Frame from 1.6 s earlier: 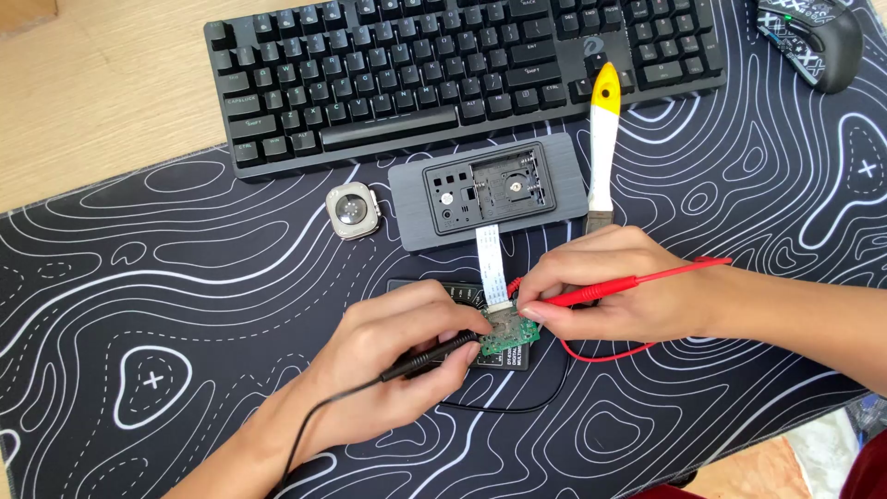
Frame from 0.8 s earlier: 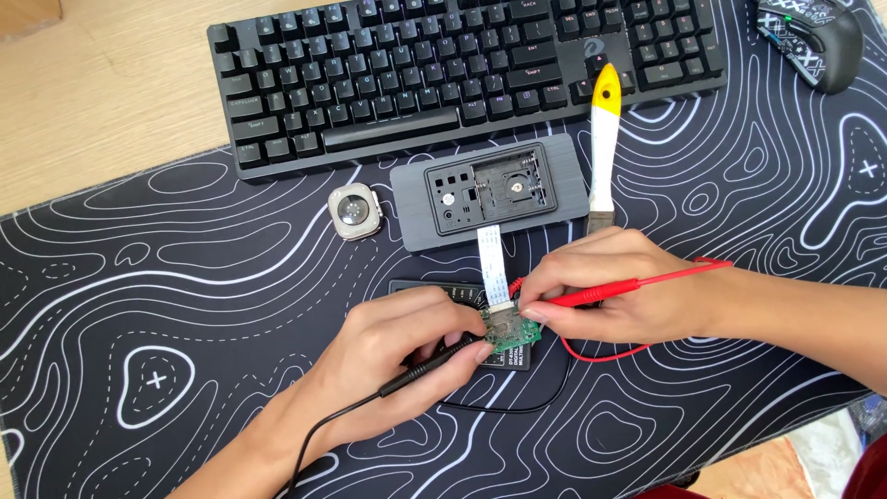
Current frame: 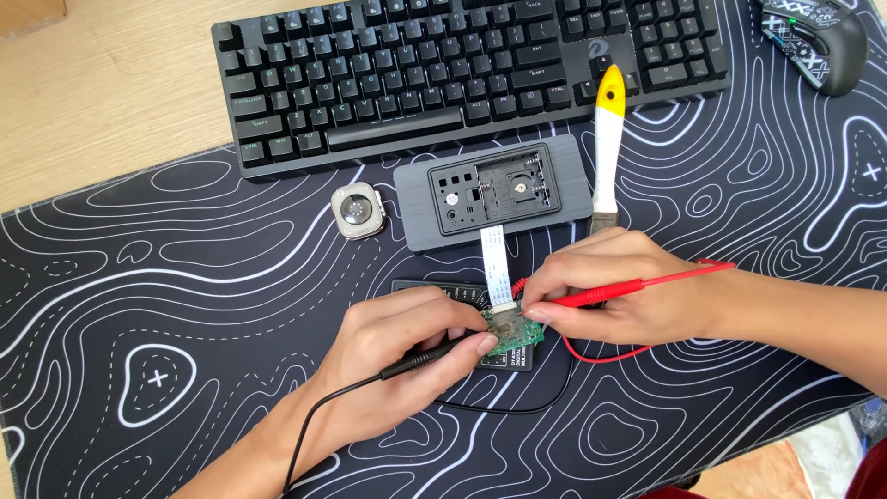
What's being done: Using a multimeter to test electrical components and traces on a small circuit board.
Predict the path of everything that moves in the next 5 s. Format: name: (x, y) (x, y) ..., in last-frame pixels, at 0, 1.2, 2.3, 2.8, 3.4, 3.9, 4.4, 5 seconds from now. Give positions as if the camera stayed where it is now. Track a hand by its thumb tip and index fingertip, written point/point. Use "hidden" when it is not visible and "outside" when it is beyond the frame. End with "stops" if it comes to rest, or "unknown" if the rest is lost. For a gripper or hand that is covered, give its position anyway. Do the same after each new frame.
black multimeter probe: (427, 356) (433, 368) (437, 372) (440, 371) (431, 371) stops

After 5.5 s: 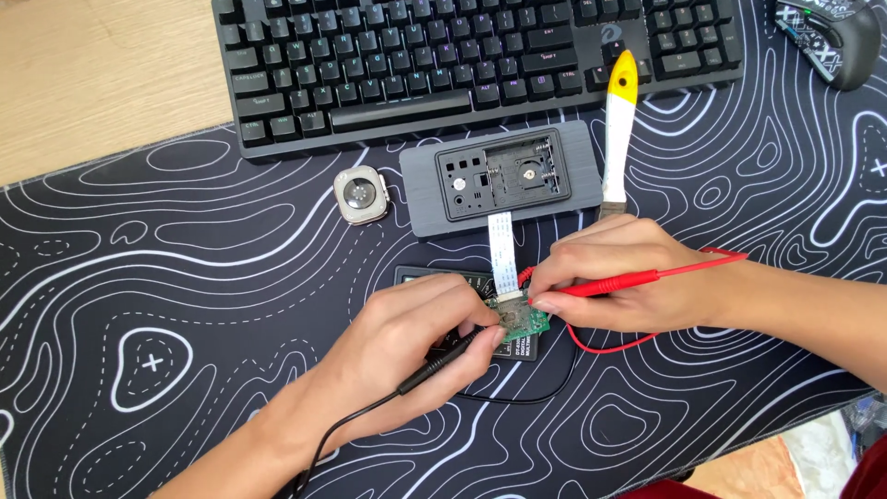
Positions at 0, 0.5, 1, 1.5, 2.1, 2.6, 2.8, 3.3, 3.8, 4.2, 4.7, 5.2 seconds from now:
black multimeter probe: (439, 360) (427, 354) (440, 347) (455, 324) (441, 335) (427, 336) (424, 337) (430, 338) (439, 337) (438, 339) (428, 344) (428, 344)
left hand: (499, 334)/(486, 337) (489, 330)/(486, 335) (499, 325)/(499, 320) (518, 321)/(513, 308) (504, 317)/(508, 316) (491, 318)/(496, 320) (490, 318)/(495, 320) (496, 322)/(500, 321) (503, 322)/(504, 321) (497, 327)/(503, 322) (495, 332)/(496, 330) (494, 332)/(498, 333)

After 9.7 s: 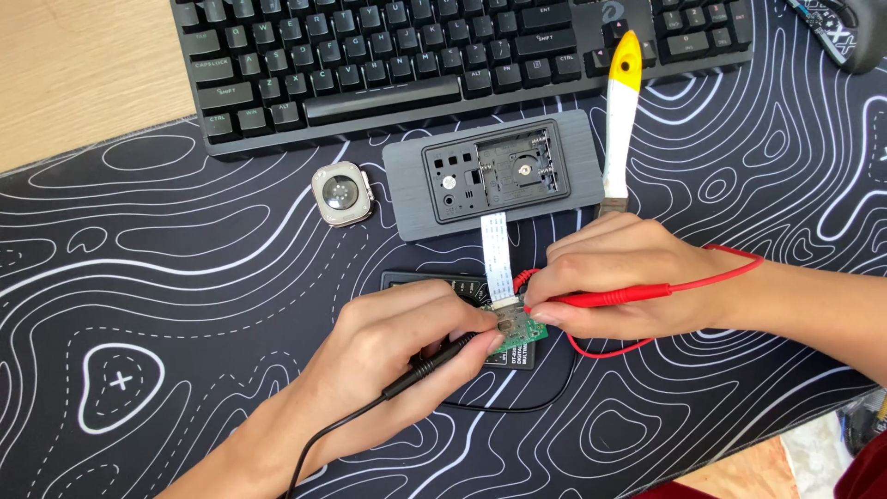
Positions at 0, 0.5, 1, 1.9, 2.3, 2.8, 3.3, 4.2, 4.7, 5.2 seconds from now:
black multimeter probe: (428, 365) (428, 365) (429, 364) (431, 370) (428, 365) (428, 370) (431, 376) (442, 383) (442, 384) (440, 376)
red multimeter probe: (610, 297) (610, 295) (609, 295) (609, 294) (605, 300) (609, 311) (624, 312) (631, 301) (626, 312) (623, 298)
small green circuit board: (516, 327) (516, 325) (514, 322) (513, 322) (514, 326) (515, 329) (512, 327) (511, 319) (509, 315) (503, 305)
right hand: (538, 320)/(530, 308) (539, 318)/(533, 307) (539, 317)/(532, 306) (538, 315)/(531, 304) (537, 321)/(528, 307) (542, 323)/(527, 313) (548, 322)/(540, 319) (549, 299)/(548, 302) (548, 303)/(540, 301) (545, 295)/(541, 296)

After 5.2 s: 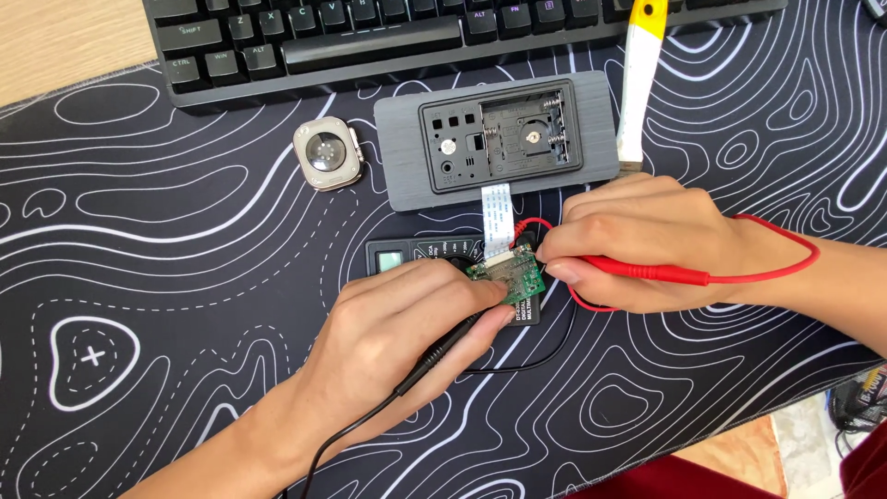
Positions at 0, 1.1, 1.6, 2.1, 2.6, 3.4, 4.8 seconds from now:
black multimeter probe: (438, 353) (422, 339) (413, 340) (400, 327) (403, 332) (408, 330) (410, 321)
red multimeter probe: (639, 270) (618, 275) (619, 265) (618, 262) (616, 260) (625, 284) (617, 268)
gray device housing with battery compartment: (496, 141) (496, 141) (496, 141) (496, 141) (496, 141) (502, 124) (499, 124)
left hand: (507, 317)/(504, 302) (491, 311)/(495, 295) (483, 312)/(487, 296) (478, 307)/(479, 301) (479, 305)/(474, 303) (483, 306)/(481, 301) (483, 300)/(482, 293)
right hand: (553, 266)/(547, 267) (539, 278)/(528, 271) (540, 271)/(529, 267) (542, 270)/(528, 266) (541, 270)/(530, 266) (546, 284)/(527, 258) (538, 273)/(527, 266)

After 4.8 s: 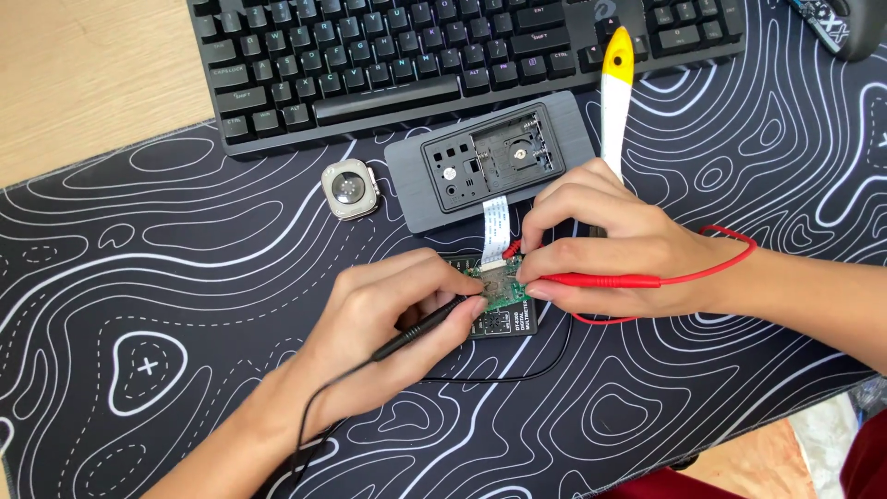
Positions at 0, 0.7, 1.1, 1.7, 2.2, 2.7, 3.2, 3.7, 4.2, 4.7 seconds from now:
red multimeter probe: (597, 280) (599, 281) (600, 282) (597, 281) (608, 274) (606, 276) (607, 273) (609, 270) (614, 272) (620, 271)
left hand: (480, 309)/(480, 304) (476, 309)/(475, 307) (473, 321)/(480, 310) (481, 316)/(483, 305) (487, 318)/(490, 304) (486, 319)/(486, 306) (486, 319)/(486, 303) (477, 312)/(474, 296) (467, 289)/(469, 268) (476, 309)/(481, 292)
right hand: (528, 286)/(520, 281) (529, 286)/(520, 281) (533, 285)/(523, 282) (529, 288)/(520, 280) (536, 286)/(528, 277) (534, 288)/(529, 279) (532, 276)/(525, 268) (532, 276)/(526, 265) (536, 277)/(532, 271) (541, 272)/(536, 269)

